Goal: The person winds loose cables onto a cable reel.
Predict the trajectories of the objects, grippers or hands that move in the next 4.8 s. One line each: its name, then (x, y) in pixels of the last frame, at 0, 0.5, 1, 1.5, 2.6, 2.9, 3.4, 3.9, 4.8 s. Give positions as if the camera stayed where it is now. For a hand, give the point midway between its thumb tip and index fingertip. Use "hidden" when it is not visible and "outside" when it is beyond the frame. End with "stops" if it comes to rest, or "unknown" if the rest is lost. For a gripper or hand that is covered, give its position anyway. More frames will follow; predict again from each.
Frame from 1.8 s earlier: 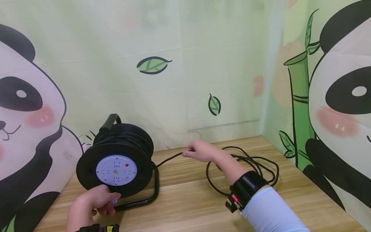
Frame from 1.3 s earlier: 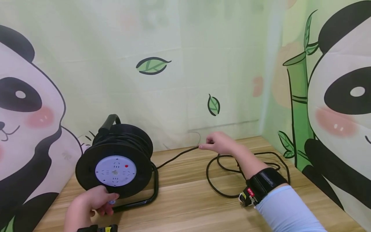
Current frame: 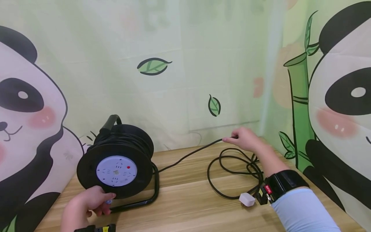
black power cable with white plug: (229, 168) (229, 168) (231, 170) (230, 171) (226, 174) (224, 175) (224, 174) (223, 173) (220, 175)
left hand: (115, 195) (112, 195) (105, 192) (99, 187) (93, 172) (93, 167) (96, 159) (104, 151) (118, 148)
right hand: (224, 139) (222, 143) (217, 148) (211, 152) (193, 158) (188, 159) (179, 160) (171, 164) (161, 170)

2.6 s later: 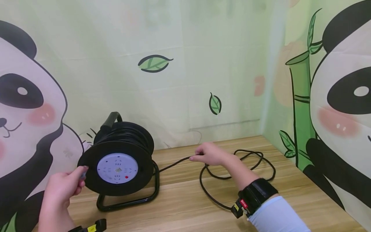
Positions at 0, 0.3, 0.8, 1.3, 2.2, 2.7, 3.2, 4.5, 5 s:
black power cable with white plug: (227, 173) (225, 173) (225, 172) (224, 171) (220, 173) (220, 173) (213, 175) (220, 176) (221, 176)
left hand: (93, 169) (94, 165) (97, 156) (105, 149) (118, 145) (117, 146) (117, 146) (114, 146) (112, 146)
right hand: (194, 156) (188, 157) (180, 158) (172, 162) (161, 168) (168, 166) (189, 156) (213, 145) (218, 141)

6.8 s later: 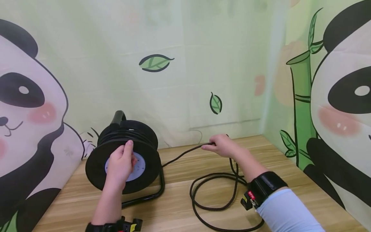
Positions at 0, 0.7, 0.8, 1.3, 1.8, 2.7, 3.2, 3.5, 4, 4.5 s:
black power cable with white plug: (220, 179) (210, 183) (209, 183) (203, 186) (201, 187) (211, 184) (219, 178) (223, 176) (221, 175) (221, 174)
left hand: (134, 146) (154, 154) (156, 156) (159, 166) (156, 169) stops
right hand: (205, 146) (188, 153) (185, 154) (173, 161) (173, 163) (196, 147) (212, 137) (214, 133) (215, 137) (218, 128)

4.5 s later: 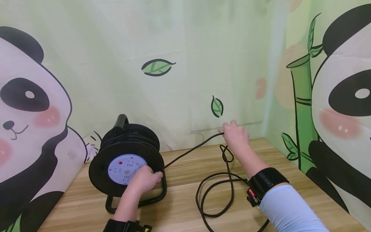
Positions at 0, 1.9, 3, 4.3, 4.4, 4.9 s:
black power cable with white plug: (223, 177) (237, 177) (238, 178) (238, 170) stops
right hand: (219, 130) (241, 129) (203, 176) (223, 128) stops

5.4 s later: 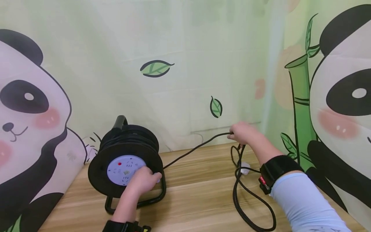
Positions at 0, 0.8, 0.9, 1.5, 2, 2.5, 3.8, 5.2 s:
black power cable with white plug: (238, 168) (233, 156) (235, 154) (231, 148) (230, 151) (228, 160) (226, 159) (222, 166)
left hand: (157, 174) (156, 174) (157, 174) (157, 174) (155, 179) (144, 190) (113, 193) (104, 177)
right hand: (225, 137) (221, 127) (223, 127) (222, 127) (218, 133) (210, 143) (184, 157) (171, 166)

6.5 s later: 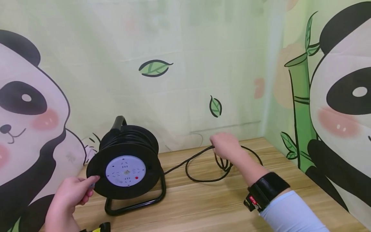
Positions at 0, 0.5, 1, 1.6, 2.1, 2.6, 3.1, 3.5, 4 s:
black power cable with white plug: (219, 162) (229, 155) (230, 154) (230, 154) (230, 154) (231, 154) (230, 155) (229, 155) (225, 157)
left hand: (103, 179) (103, 179) (102, 179) (103, 179) (102, 177) (102, 175) (102, 172) (103, 166) (105, 159)
right hand: (210, 146) (224, 138) (231, 139) (236, 139) (234, 138) (234, 139) (231, 142) (227, 144) (220, 147)

